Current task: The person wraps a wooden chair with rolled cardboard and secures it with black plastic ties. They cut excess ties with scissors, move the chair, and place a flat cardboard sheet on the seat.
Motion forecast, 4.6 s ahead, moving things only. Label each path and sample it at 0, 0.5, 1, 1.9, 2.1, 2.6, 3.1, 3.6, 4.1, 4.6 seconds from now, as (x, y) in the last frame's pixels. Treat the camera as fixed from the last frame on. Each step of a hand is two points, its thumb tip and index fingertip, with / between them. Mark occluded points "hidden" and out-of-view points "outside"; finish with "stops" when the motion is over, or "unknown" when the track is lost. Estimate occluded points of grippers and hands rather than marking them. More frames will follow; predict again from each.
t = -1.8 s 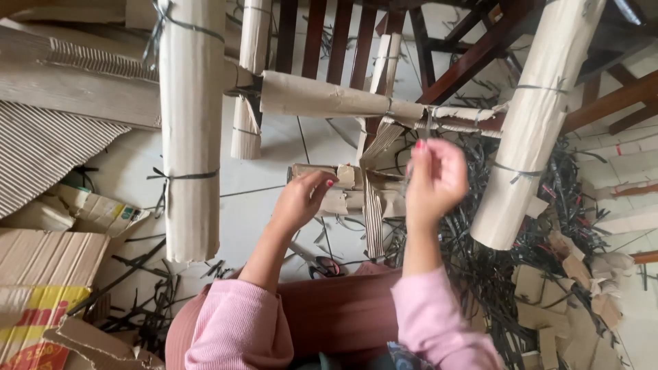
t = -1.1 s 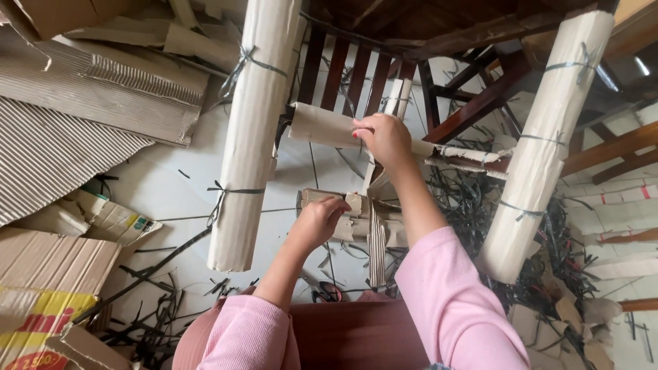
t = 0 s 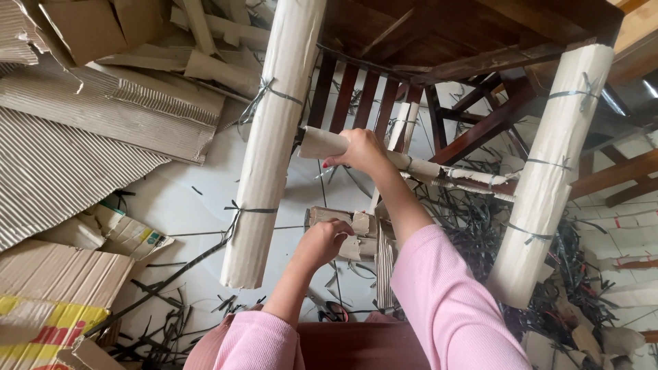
black plastic tie: (339, 171) (338, 170) (340, 165) (339, 156) (339, 156) (341, 140) (341, 143) (342, 150) (349, 148) (351, 143)
left hand: (344, 236)/(351, 235) (332, 177)/(320, 164) (328, 180)/(339, 184) (320, 172)/(328, 181) (312, 179)/(317, 181) (339, 152)/(346, 147) (338, 152)/(323, 118) (345, 154)/(324, 118) (352, 157)/(349, 145) (340, 153)/(343, 155)
right hand: (323, 170)/(339, 147) (324, 171)/(340, 147) (326, 158)/(330, 129) (352, 138)/(351, 140) (354, 135)/(355, 136) (347, 138)/(349, 140) (339, 138)/(337, 140) (345, 146)/(342, 147) (351, 149)/(347, 151) (355, 132)/(353, 132)

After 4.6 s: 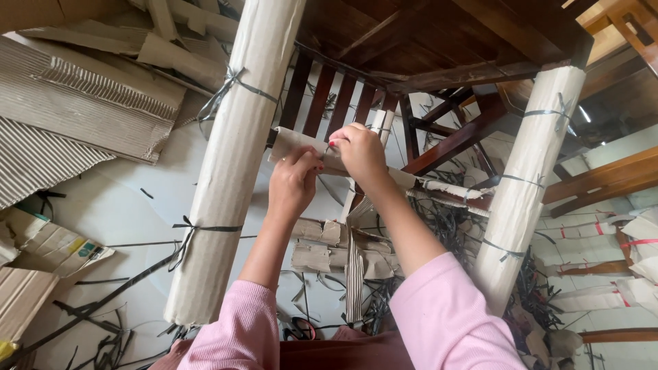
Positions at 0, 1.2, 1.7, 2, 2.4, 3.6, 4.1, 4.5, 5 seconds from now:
left hand: (316, 163)/(319, 165) (313, 165)/(315, 165) (312, 164)/(316, 165) (312, 163)/(314, 160) (319, 159)/(322, 158) (319, 153)/(319, 154) (329, 159)/(321, 149) (315, 159)/(313, 163) (317, 174)/(316, 178)
right hand: (331, 141)/(329, 141) (330, 128)/(329, 129) (318, 136)/(320, 142) (324, 136)/(321, 138) (325, 136)/(323, 137) (323, 148)/(322, 152) (325, 146)/(325, 156) (333, 141)/(333, 129) (328, 133)/(324, 132)

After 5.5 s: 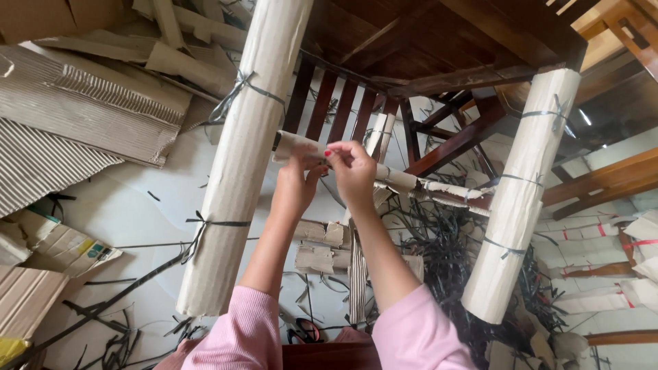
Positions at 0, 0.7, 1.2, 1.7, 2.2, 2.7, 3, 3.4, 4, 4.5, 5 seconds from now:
cardboard-wrapped wooden chair: (378, 95) (378, 95) (378, 95) (378, 95) (378, 95) (378, 95) (378, 95) (378, 95) (378, 95) (378, 95) (397, 81)
black-handled scissors: (300, 329) (300, 329) (295, 301) (368, 251) (369, 236) (355, 223) (347, 201) (344, 207) (317, 299) (344, 311) (344, 311)
left hand: (328, 169)/(319, 157) (324, 178)/(332, 171) (324, 175)/(334, 170) (318, 169)/(322, 164) (326, 160)/(333, 161) (321, 166)/(327, 172) (322, 166)/(330, 173) (320, 171)/(326, 177) (299, 255)/(292, 255) (280, 305)/(291, 296) (259, 201)/(223, 170)
right hand: (327, 152)/(325, 150) (304, 304)/(301, 303) (295, 329)/(306, 309) (376, 283)/(338, 276) (390, 255)/(355, 265) (377, 236)/(343, 251) (370, 211)/(340, 233) (360, 221)/(342, 244) (322, 309)/(327, 313) (513, 226)/(563, 210) (493, 229)/(505, 223)

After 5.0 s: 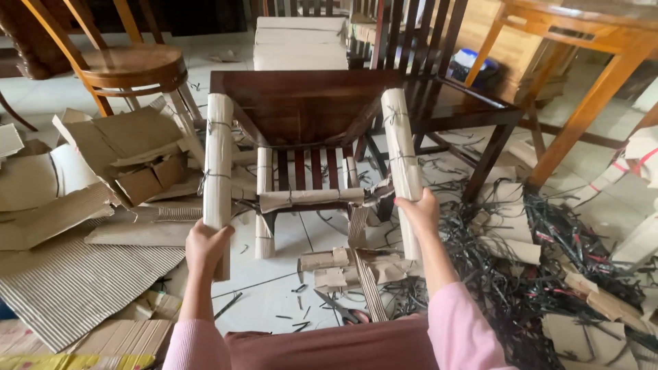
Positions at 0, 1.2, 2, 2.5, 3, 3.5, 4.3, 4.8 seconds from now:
cardboard-wrapped wooden chair: (308, 144) (307, 176) (282, 178) (266, 160) (267, 165) (261, 178) (257, 232) (253, 190)
left hand: (232, 232)/(215, 225) (197, 299)/(180, 289) (191, 307)/(173, 303) (192, 286)/(173, 283) (193, 282)/(175, 279) (174, 270)/(153, 261) (181, 297)/(169, 289) (193, 281)/(182, 273)
right hand: (392, 202)/(411, 196) (381, 311)/(401, 307) (358, 302)/(382, 297) (347, 255)/(366, 244) (338, 253)/(359, 240) (322, 259)/(349, 244) (317, 306)/(339, 295) (323, 259)/(341, 250)

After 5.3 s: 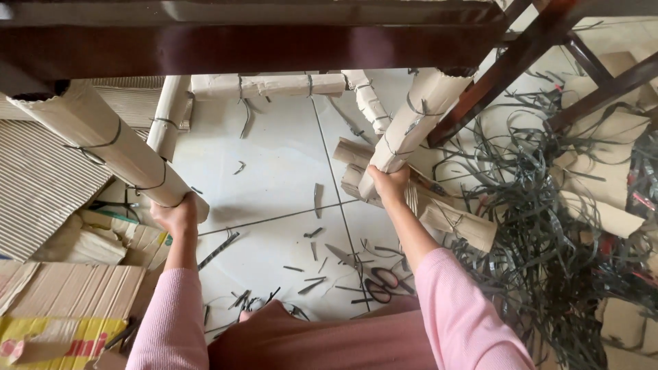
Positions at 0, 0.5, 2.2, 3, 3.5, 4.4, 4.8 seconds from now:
cardboard-wrapped wooden chair: (267, 51) (267, 41) (258, 6) stops
black-handled scissors: (368, 274) (368, 274) (354, 259) (395, 258) stops
bare dark wooden chair: (565, 46) (565, 46) (565, 46) (565, 46) outside (624, 8) (594, 34)
left hand: (188, 199)/(170, 188) (196, 169)/(183, 157) (274, 332)/(281, 296) unknown
right hand: (367, 169)/(391, 159) (364, 140)/(387, 131) (360, 271)/(347, 254) (510, 60)/(539, 55) (491, 52)/(519, 51) (457, 141)/(478, 146) (431, 164)/(456, 176)

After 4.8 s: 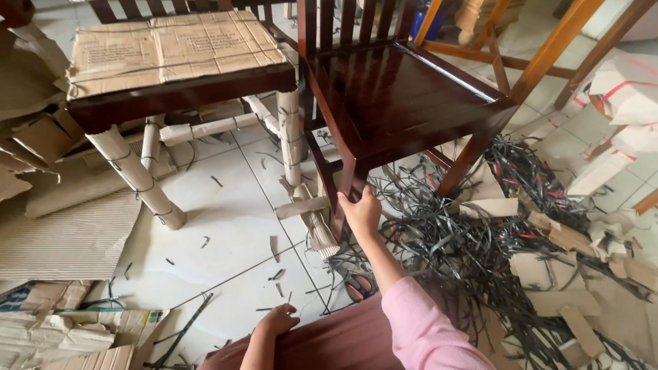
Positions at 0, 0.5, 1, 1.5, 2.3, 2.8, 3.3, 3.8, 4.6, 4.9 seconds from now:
black-handled scissors: (353, 280) (346, 285) (341, 291) hidden hidden hidden (347, 281) stops
bare dark wooden chair: (401, 98) (409, 141) (401, 138) stops
bundle of cardboard scraps: (311, 216) (311, 216) (311, 216) (293, 213) (156, 292) (79, 250) stops
tangled pile of black plastic ties: (452, 236) (452, 236) (452, 236) (452, 236) (452, 236) (452, 236) (452, 236) (452, 239) (468, 246) (464, 253)
left hand: (297, 320)/(295, 312) (294, 328)/(291, 315) (291, 310)/(292, 295) (280, 294)/(280, 280) (312, 320)/(310, 312) (301, 304)/(299, 296) (300, 315)/(298, 304) (306, 336)/(311, 325) (312, 333)/(318, 329) (319, 330)/(325, 323)
right hand: (339, 193)/(358, 197) (334, 244)/(348, 224) (327, 320)/(325, 313) (282, 243)/(298, 210) (239, 299)/(203, 283) (175, 312)/(159, 297) (368, 285)/(361, 276) (361, 242)/(363, 225) (428, 247)/(427, 235) (357, 281)/(355, 282)

